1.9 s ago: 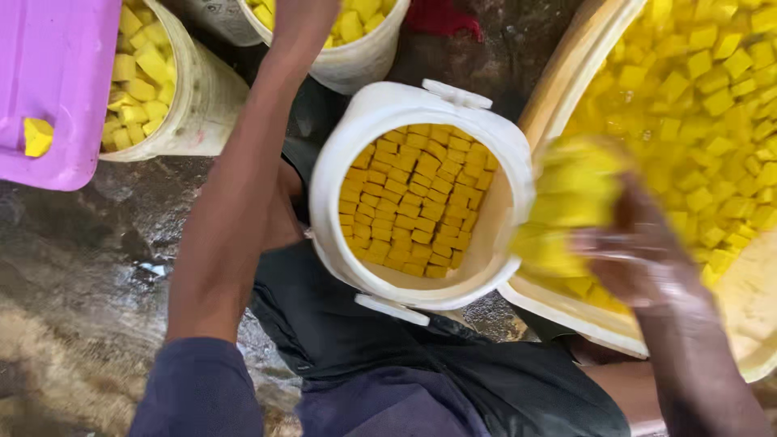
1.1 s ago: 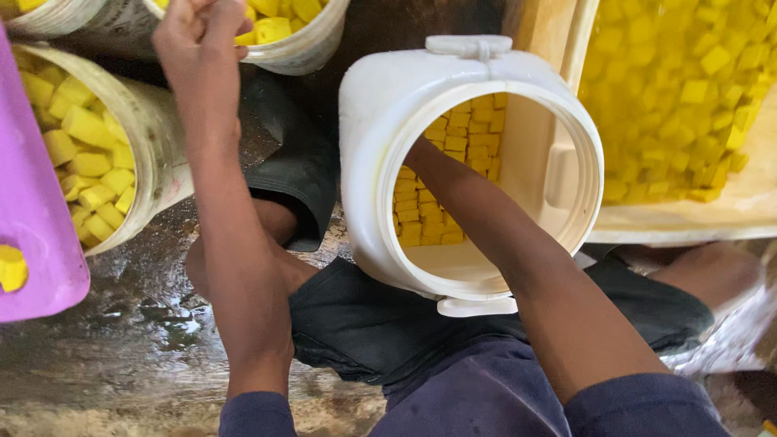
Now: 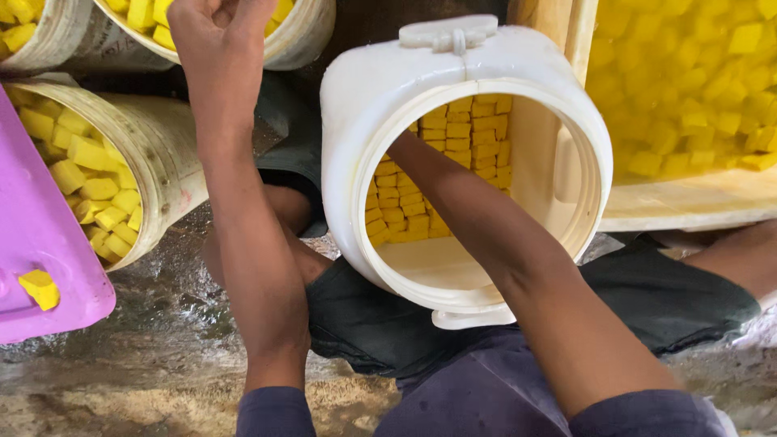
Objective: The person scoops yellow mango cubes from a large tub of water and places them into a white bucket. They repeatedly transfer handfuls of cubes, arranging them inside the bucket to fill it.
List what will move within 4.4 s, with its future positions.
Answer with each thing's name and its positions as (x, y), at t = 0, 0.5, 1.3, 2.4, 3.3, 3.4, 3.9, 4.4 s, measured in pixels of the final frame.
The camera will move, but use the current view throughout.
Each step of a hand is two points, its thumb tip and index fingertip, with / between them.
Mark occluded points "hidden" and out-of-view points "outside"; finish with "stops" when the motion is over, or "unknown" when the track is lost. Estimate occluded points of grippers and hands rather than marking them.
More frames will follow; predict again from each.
handful of yellow mango cubes: hidden hidden hidden hidden hidden hidden (610, 121) (637, 135)
left hand: outside/(253, 15) outside/(266, 5) outside outside outside stops
right hand: (344, 125)/(345, 109) (350, 127)/(346, 109) (412, 203)/(386, 185) (548, 140)/(559, 114) (531, 129)/(544, 129) (528, 132)/(541, 130) (603, 134)/(616, 100) (632, 159)/(627, 122)

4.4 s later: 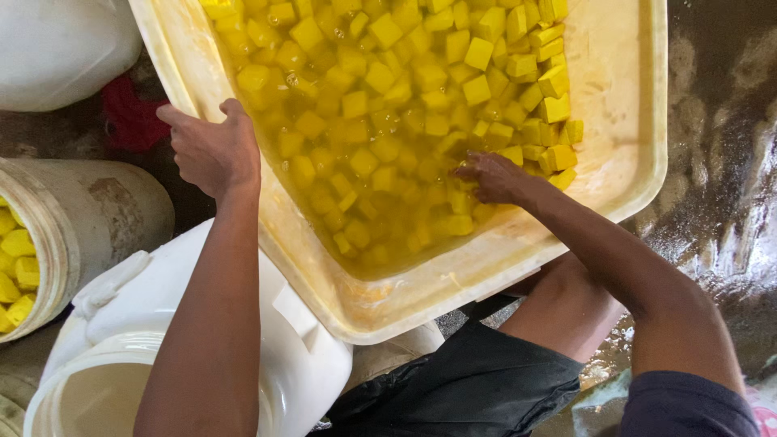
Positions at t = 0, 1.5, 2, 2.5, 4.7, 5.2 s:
left hand: (226, 106)/(186, 116) (222, 50)/(164, 52) (173, 99)/(206, 76) (122, 320)/(164, 249) unknown

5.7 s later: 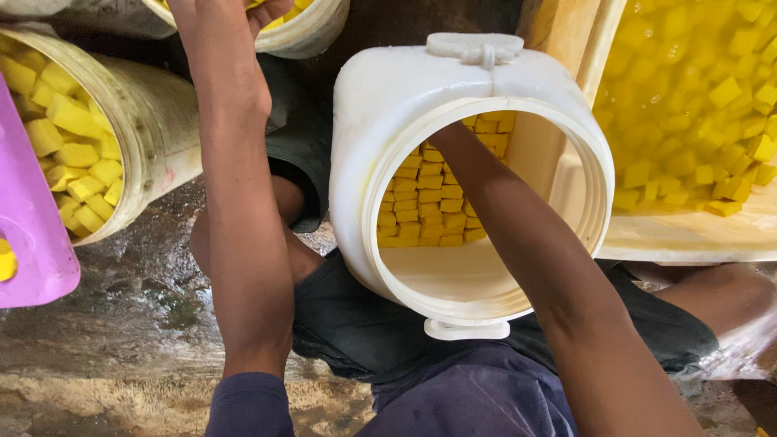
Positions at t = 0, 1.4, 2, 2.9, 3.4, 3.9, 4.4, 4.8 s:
right hand: (389, 116)/(391, 83) outside outside outside outside outside outside outside

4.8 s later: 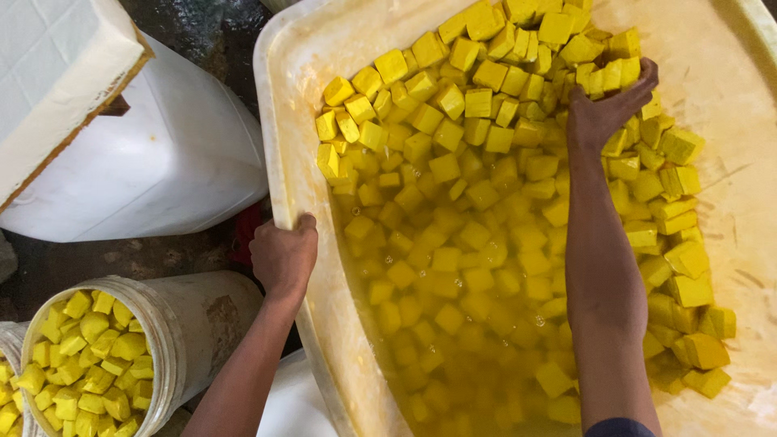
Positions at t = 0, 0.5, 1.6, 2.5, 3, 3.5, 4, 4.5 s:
handful of yellow mango cubes: (608, 78) (605, 81) (321, 404) outside outside outside hidden hidden
left hand: (309, 217)/(301, 231) (310, 217)/(300, 232) (225, 376)/(307, 337) outside outside (62, 426)/(108, 390) outside outside
right hand: (574, 90)/(642, 53) (566, 87)/(640, 56) outside/(309, 388) outside outside outside/(268, 434) outside outside

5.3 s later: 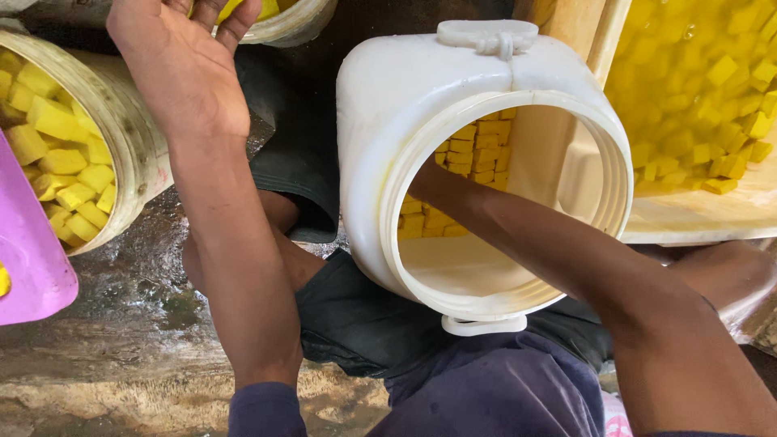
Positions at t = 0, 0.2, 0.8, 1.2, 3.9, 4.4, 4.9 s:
left hand: outside outside outside (116, 7)/outside unknown
right hand: (377, 177)/(369, 139) (387, 160)/(381, 123) (384, 138)/(370, 107) (378, 190)/(363, 170) (373, 168)/(366, 158) (373, 168)/(367, 157) (424, 206)/(418, 184)

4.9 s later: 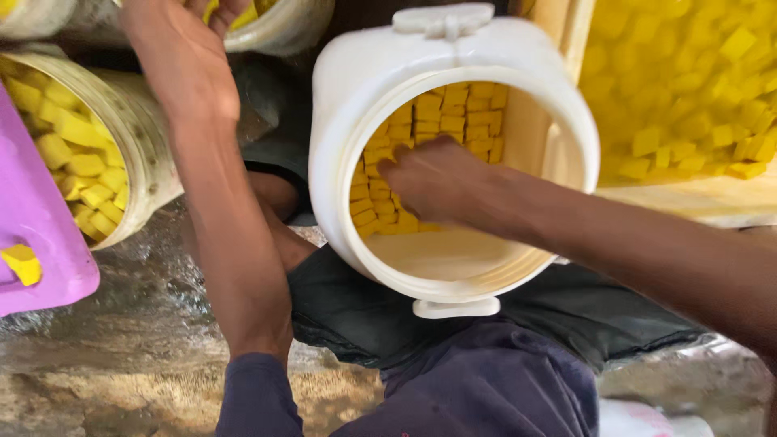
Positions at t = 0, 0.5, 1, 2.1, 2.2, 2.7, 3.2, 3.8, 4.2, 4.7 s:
left hand: outside (486, 187)/(488, 122) (504, 57)/(476, 36) (349, 117)/(340, 101) (337, 122)/(328, 109) (334, 128)/(334, 120) (342, 136)/(336, 122) (343, 139)/(343, 123) (395, 109)/(395, 93) outside
right hand: (412, 197)/(405, 175) (634, 115)/(631, 107) outside outside outside outside outside outside outside outside

